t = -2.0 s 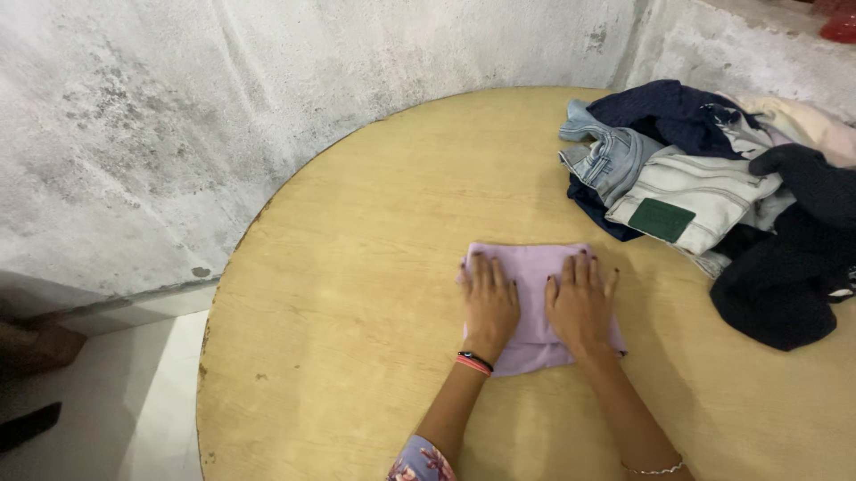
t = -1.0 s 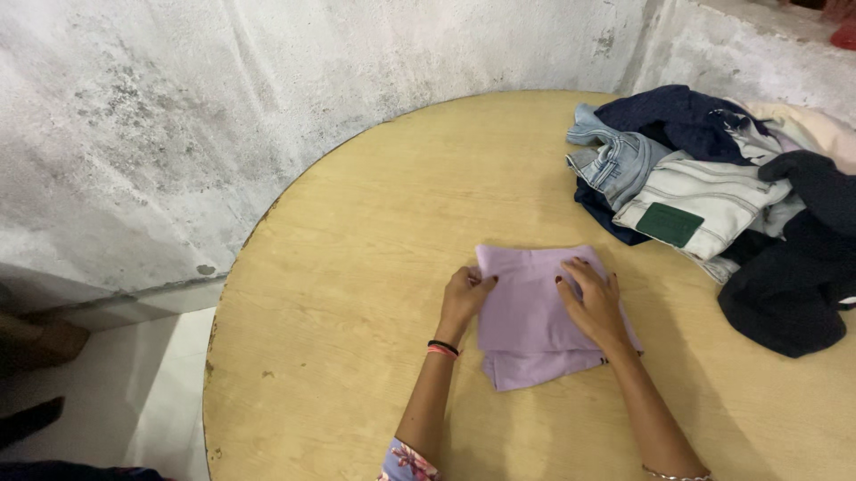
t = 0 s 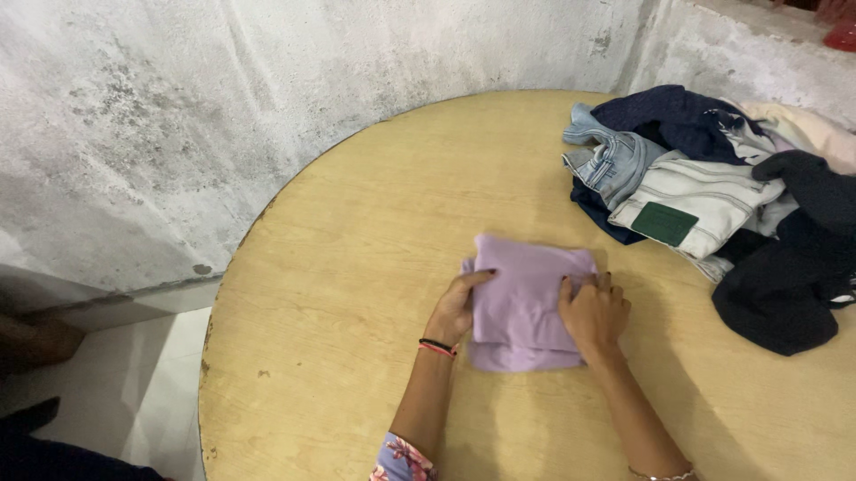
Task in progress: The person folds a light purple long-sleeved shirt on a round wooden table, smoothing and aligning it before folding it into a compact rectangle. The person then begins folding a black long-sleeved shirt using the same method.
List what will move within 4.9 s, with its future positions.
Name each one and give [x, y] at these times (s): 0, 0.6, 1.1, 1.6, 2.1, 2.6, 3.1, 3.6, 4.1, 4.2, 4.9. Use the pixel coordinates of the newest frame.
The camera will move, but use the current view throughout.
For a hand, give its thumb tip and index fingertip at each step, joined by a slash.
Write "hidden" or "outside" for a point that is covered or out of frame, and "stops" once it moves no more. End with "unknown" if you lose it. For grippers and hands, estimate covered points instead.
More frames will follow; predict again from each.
light purple printed shirt: [531, 305] [529, 312] [519, 318] [532, 315] [536, 302] [533, 296] [533, 296] [543, 275] [515, 277] [509, 284] [538, 304]
left hand: [492, 274]/[498, 269] [495, 279]/[499, 272] [481, 312]/[464, 288] [528, 293]/[504, 266] [525, 287]/[514, 261] [531, 287]/[527, 260] [519, 277]/[504, 254] [516, 262]/[524, 276] [463, 258]/[487, 255] [477, 270]/[480, 264] [486, 286]/[474, 246]
right hand: [567, 281]/[589, 283] [567, 276]/[573, 275] [567, 285]/[571, 265] [541, 287]/[544, 259] [545, 276]/[553, 261] [539, 283]/[539, 256] [569, 274]/[603, 266] [580, 255]/[584, 250] [510, 329]/[484, 297] [510, 341]/[480, 308] [606, 266]/[610, 274]

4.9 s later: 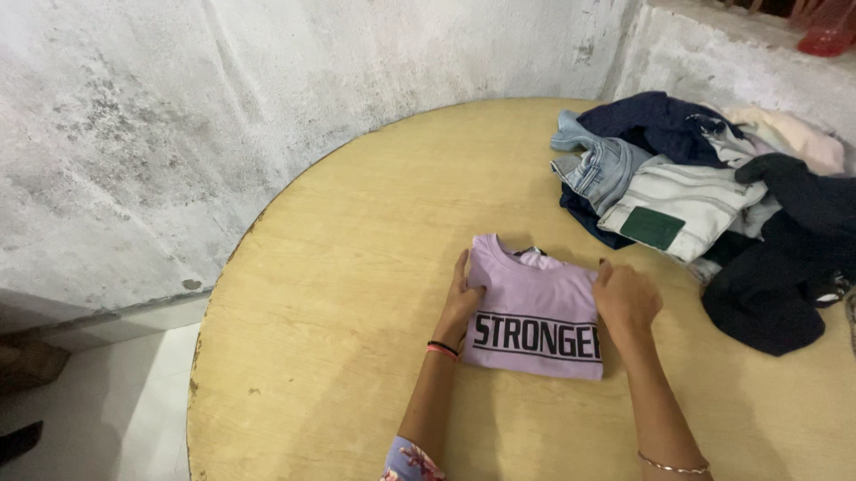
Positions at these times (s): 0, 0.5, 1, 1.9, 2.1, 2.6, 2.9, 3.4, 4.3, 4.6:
light purple printed shirt: [534, 310] [540, 298] [531, 305] [531, 305] [531, 305] [531, 305] [532, 303] [511, 288] [482, 265] [457, 261]
left hand: [481, 293]/[469, 253] [484, 294]/[492, 251] [526, 289]/[508, 260] [522, 299]/[512, 262] [518, 300]/[504, 262] [531, 297]/[521, 268] [529, 297]/[523, 266] [514, 283]/[501, 266] [494, 280]/[467, 261] [467, 275]/[442, 260]
right hand: [600, 271]/[604, 279] [571, 283]/[588, 235] [545, 279]/[551, 254] [540, 279]/[550, 256] [541, 278]/[553, 266] [542, 287]/[550, 289] [539, 287]/[547, 294] [532, 289]/[533, 276] [504, 291]/[501, 275] [479, 285]/[475, 270]

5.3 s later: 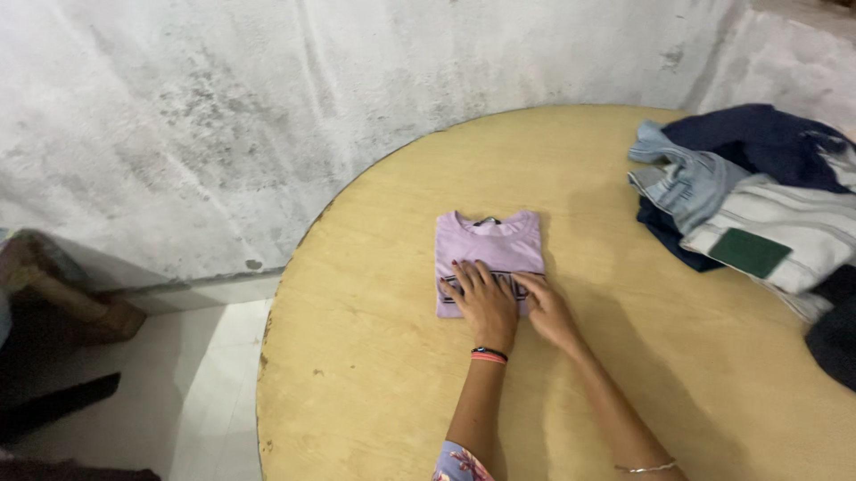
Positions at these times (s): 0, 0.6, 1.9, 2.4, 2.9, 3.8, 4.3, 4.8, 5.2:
black shirt: [837, 323] outside [671, 342] [659, 371] [652, 364] [655, 320] [698, 398] [691, 407] [663, 422]
left hand: [500, 278]/[474, 261] [668, 342]/[659, 317] [579, 280]/[578, 274] [657, 425]/[677, 429] [595, 304]/[588, 298] [690, 427]/[689, 422] [578, 332]/[566, 309] [533, 332]/[533, 310] [509, 345]/[491, 306]
right hand: [529, 295]/[516, 273] [799, 340]/[821, 323] [741, 328]/[775, 302] [718, 353]/[698, 318] [747, 321]/[728, 280] [728, 269]/[701, 258] [804, 374]/[848, 382] [653, 382]/[669, 339] [607, 369]/[608, 325]

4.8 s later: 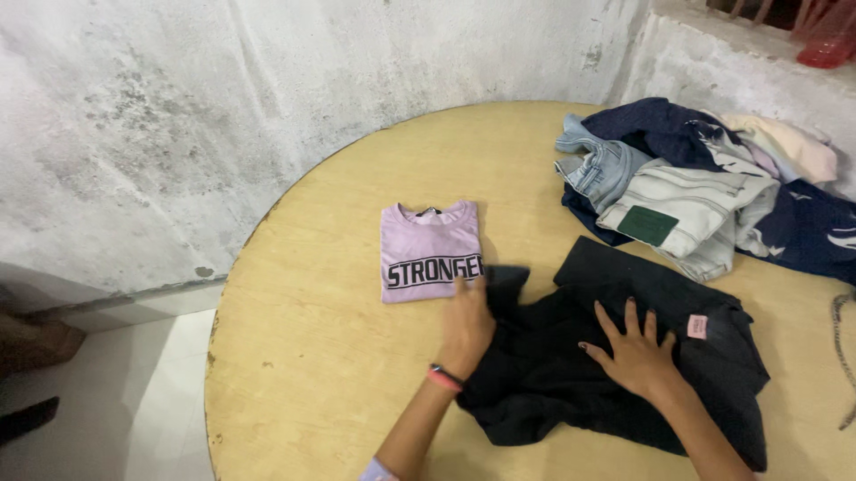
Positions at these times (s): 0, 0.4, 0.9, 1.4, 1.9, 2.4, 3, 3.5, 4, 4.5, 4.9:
black shirt: [613, 358] [590, 373] [578, 352] [562, 339] [547, 336] [528, 331] [558, 340] [556, 347] [564, 342] [561, 369] [565, 362]
left hand: [479, 310]/[478, 289] [458, 324]/[440, 289] [447, 292]/[436, 260] [427, 264]/[421, 240] [489, 318]/[448, 286] [462, 318]/[434, 293] [548, 416]/[553, 395] [496, 441]/[508, 411] [455, 398]/[472, 380] [478, 426]/[472, 401] [508, 334]/[484, 298]
right hand: [586, 344]/[599, 305] [546, 336]/[545, 297] [462, 291]/[459, 262] [472, 287]/[476, 255] [595, 320]/[625, 297] [659, 345]/[681, 305] [711, 411]/[732, 362] [689, 445]/[671, 399] [762, 392]/[754, 376] [692, 411]/[692, 411] [608, 315]/[617, 281]

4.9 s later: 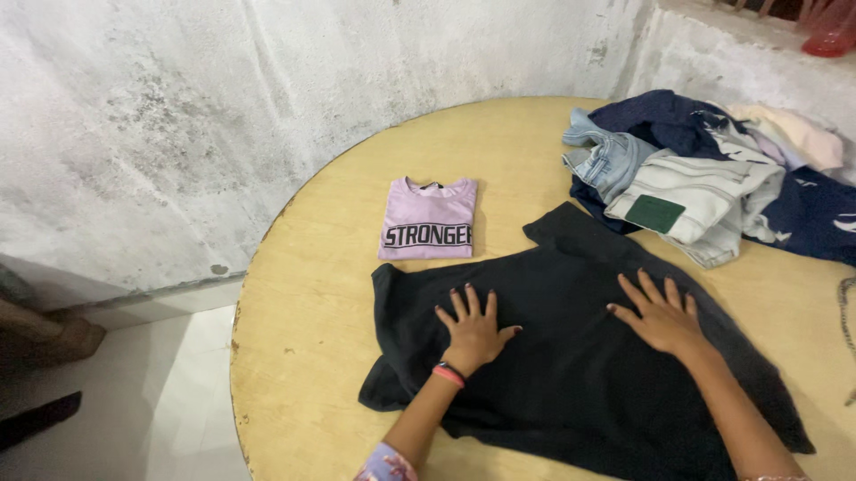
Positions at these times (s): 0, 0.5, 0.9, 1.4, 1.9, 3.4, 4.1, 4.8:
black shirt: [572, 353] [594, 317] [594, 313] [598, 305] [594, 312] [557, 317] [574, 325] [550, 314]
left hand: [516, 326]/[492, 292] [519, 296]/[505, 274] [493, 315]/[469, 313] [490, 348]/[471, 324] [419, 355]/[426, 352] [368, 322]/[366, 293] [433, 332]/[403, 297] [541, 310]/[531, 303]
right hand: [614, 307]/[623, 275] [632, 281]/[649, 256] [601, 348]/[619, 307] [633, 326]/[646, 290] [642, 395]/[633, 376] [445, 333]/[441, 298] [601, 306]/[616, 287] [739, 341]/[737, 327]

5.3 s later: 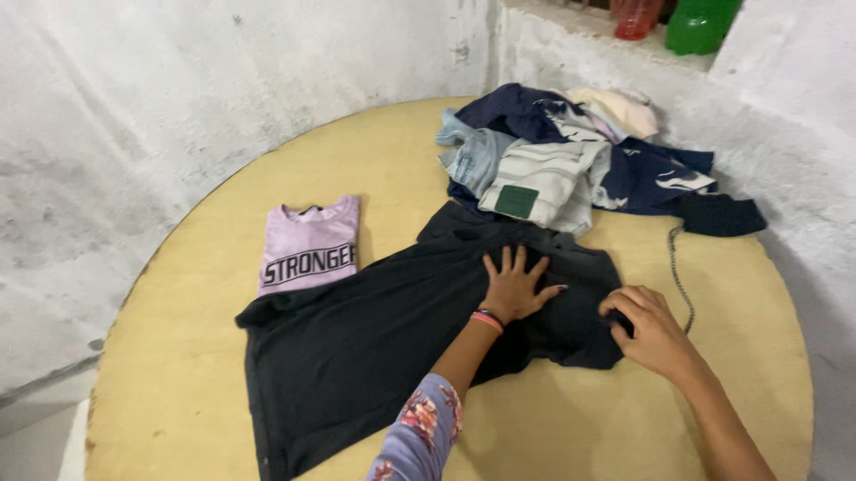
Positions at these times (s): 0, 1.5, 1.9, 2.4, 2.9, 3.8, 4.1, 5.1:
black shirt: [435, 321] [454, 321] [447, 316] [450, 293] [448, 294] [440, 316] [441, 316] [437, 308]
left hand: [562, 290]/[547, 258] [313, 464]/[305, 434] outside/[278, 467] [266, 366]/[257, 368] [271, 402]/[250, 401] [281, 421]/[265, 384] [391, 386]/[400, 353] [478, 307]/[477, 318]
right hand: [614, 328]/[608, 311] [564, 389]/[540, 355] [507, 369]/[495, 355] [462, 286]/[460, 279] [482, 313]/[482, 282] [578, 372]/[533, 344] [622, 384]/[582, 348] [601, 295]/[603, 305]

